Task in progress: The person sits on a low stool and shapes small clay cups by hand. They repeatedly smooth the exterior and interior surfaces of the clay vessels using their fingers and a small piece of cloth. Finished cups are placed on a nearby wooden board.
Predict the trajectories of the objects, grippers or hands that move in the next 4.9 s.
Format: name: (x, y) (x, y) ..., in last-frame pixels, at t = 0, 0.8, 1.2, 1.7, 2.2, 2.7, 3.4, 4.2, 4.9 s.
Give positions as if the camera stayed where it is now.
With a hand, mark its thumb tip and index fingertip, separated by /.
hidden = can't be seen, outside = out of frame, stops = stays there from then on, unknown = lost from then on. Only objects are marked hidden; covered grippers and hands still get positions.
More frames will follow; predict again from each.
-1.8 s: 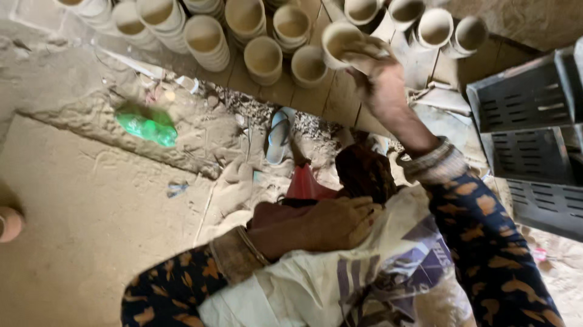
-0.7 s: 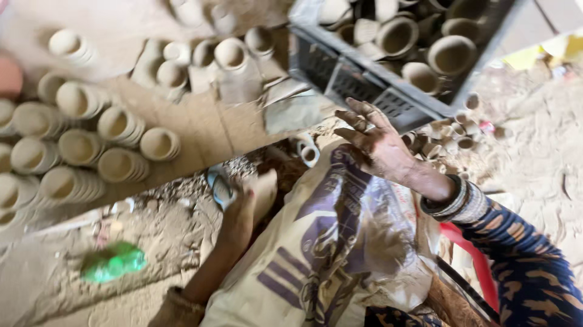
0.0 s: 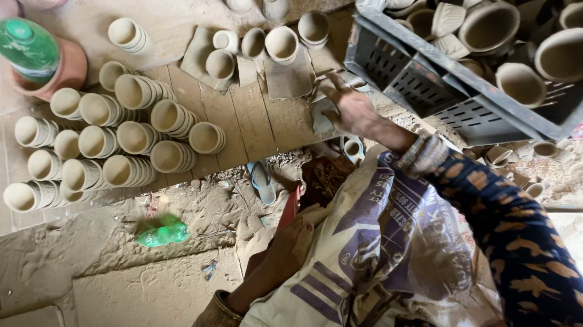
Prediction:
small ribbed clay cup: (313, 25) (316, 55) (323, 79) (352, 105) (533, 226) (582, 310) outside outside outside
small clay cup: (314, 39) (316, 66) (339, 102) stops
small beige smoothing cloth: (312, 216) (309, 216) (315, 218) (315, 213) (290, 192) outside outside outside outside
left hand: (313, 219)/(325, 206) (309, 228)/(319, 210) (316, 231)/(327, 213) (315, 223)/(326, 207) (285, 205)/(281, 190) outside outside outside outside
right hand: (330, 112)/(323, 94) (334, 90)/(316, 72) (346, 85)/(343, 72) (373, 107)/(362, 96) (527, 152)/(446, 157) (572, 248)/(505, 206) (489, 295)/(520, 270) (493, 324)/(528, 277) (524, 311)/(475, 282)

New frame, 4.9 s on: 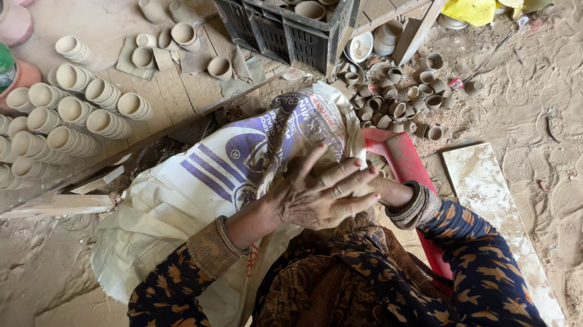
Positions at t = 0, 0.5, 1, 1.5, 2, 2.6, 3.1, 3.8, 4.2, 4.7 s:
small ribbed clay cup: (322, 158) (326, 162) (325, 164) (324, 166) (323, 168) hidden hidden hidden (323, 166) (323, 171)
small beige smoothing cloth: (304, 147) (307, 146) (310, 160) (313, 174) (317, 190) hidden hidden hidden (306, 136) (323, 174)
left hand: (358, 208)/(372, 193) (315, 146)/(313, 126) (356, 227)/(365, 191) (356, 229)/(367, 210) (312, 162)/(313, 138) (336, 183)/(334, 152) (354, 200)/(356, 170) (359, 197)/(358, 165) (320, 149)/(331, 132) (329, 157)/(322, 134)
right hand: (333, 159)/(315, 159) (327, 159)/(318, 144) (340, 177)/(327, 183) (341, 182)/(330, 191) (322, 170)/(316, 155) (329, 168)/(326, 171) (342, 168)/(336, 172) (351, 168)/(346, 158) (325, 165)/(330, 157) (331, 162)/(331, 162)

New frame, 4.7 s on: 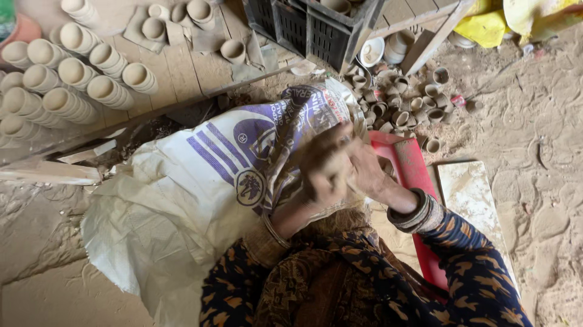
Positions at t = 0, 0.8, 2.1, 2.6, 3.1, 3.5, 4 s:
small ribbed clay cup: (329, 166) (330, 174) (354, 147) (350, 149) (369, 141) (359, 140) (357, 150)
small beige smoothing cloth: (335, 165) (336, 144) (352, 175) (332, 151) (354, 161) (357, 153) (337, 161)
left hand: (344, 149)/(340, 124) (326, 135)/(346, 131) (352, 162)/(351, 151) (356, 159)/(357, 160) (362, 170)/(363, 175) (361, 158)/(358, 130) (358, 166)/(359, 161)
right hand: (338, 158)/(337, 158) (329, 179)/(334, 167) (353, 137)/(343, 129) (349, 141)/(343, 134) (370, 136)/(358, 129) (373, 130)/(357, 124) (361, 132)/(352, 132)

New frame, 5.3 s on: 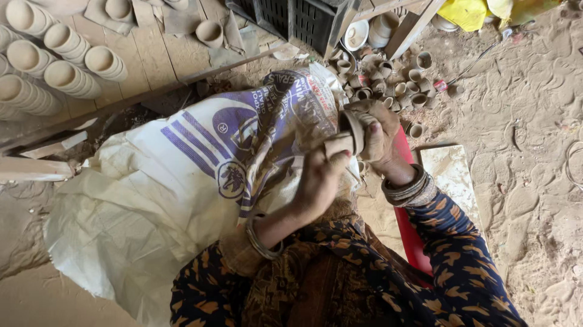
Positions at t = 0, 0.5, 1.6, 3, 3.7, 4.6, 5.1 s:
small ribbed clay cup: (355, 132) (344, 141) (354, 129) (340, 142) (327, 137) (351, 133) (356, 133)
small beige smoothing cloth: (338, 146) (331, 160) (304, 143) (324, 152) (320, 148) (280, 142) (301, 138)
left hand: (349, 161)/(352, 154) (352, 151)/(357, 149) (309, 151)/(308, 129) (350, 158)/(349, 152) (329, 154)/(331, 151) (278, 142)/(288, 128) (305, 153)/(303, 135)
right hand: (373, 122)/(345, 111) (349, 121)/(333, 122) (366, 106)/(337, 117) (347, 126)/(332, 125) (336, 126)/(321, 130) (365, 111)/(338, 114) (368, 104)/(334, 121)

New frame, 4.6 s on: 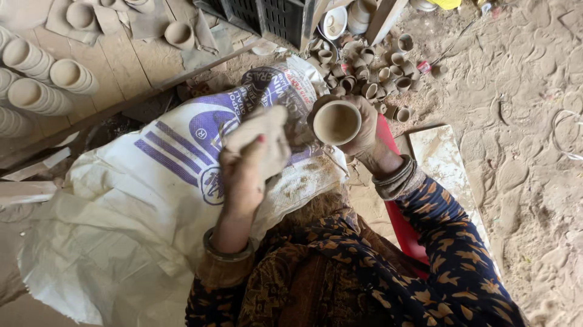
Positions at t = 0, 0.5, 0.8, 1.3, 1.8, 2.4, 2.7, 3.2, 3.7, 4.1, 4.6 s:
small ribbed clay cup: (337, 123) (342, 123) (332, 121) (349, 118) (321, 108) (302, 125) (304, 128) (306, 136) (321, 130) (299, 132) (309, 125)
small beige smoothing cloth: (262, 138) (284, 132) (304, 130) (264, 128) (277, 139) (276, 135) (278, 136) (273, 109) (301, 118) (262, 116) (277, 135)
left hand: (260, 139)/(269, 123) (289, 148)/(287, 129) (338, 142)/(342, 128) (263, 133)/(270, 123) (269, 135)/(269, 125) (274, 137)/(275, 112) (264, 122)/(266, 122) (275, 108)/(264, 77) (296, 125)/(277, 91) (238, 114)/(245, 97) (258, 140)/(281, 100)
right hand: (350, 99)/(323, 104) (352, 92)/(319, 111) (338, 103)/(315, 113) (357, 100)/(330, 108) (346, 85)/(312, 87) (322, 120)/(303, 124) (326, 128)/(315, 127) (309, 156)/(299, 150) (316, 138)/(312, 130) (318, 141)/(310, 135) (327, 127)/(312, 110)

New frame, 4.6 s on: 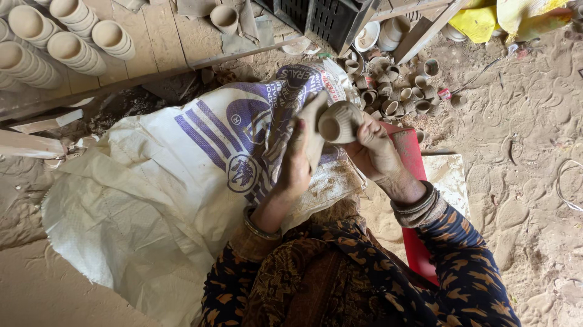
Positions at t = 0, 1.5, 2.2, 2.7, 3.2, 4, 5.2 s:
small ribbed clay cup: (340, 124) (308, 166) (343, 124) (336, 133) (337, 129) (347, 136) (335, 148)
small beige smoothing cloth: (312, 127) (318, 124) (316, 122) (312, 123) (326, 140) (342, 158) (310, 102)
left hand: (297, 128)/(317, 95) (290, 123)/(325, 130) (313, 136)/(314, 98) (303, 139)/(312, 100) (331, 151)/(309, 112) (343, 155)/(330, 117) (328, 117)/(326, 86)
right hand: (358, 129)/(344, 110) (327, 176)/(310, 173) (360, 139)/(344, 117) (347, 152)/(340, 130) (338, 153)/(334, 140) (347, 154)/(341, 143) (339, 161)/(334, 148)

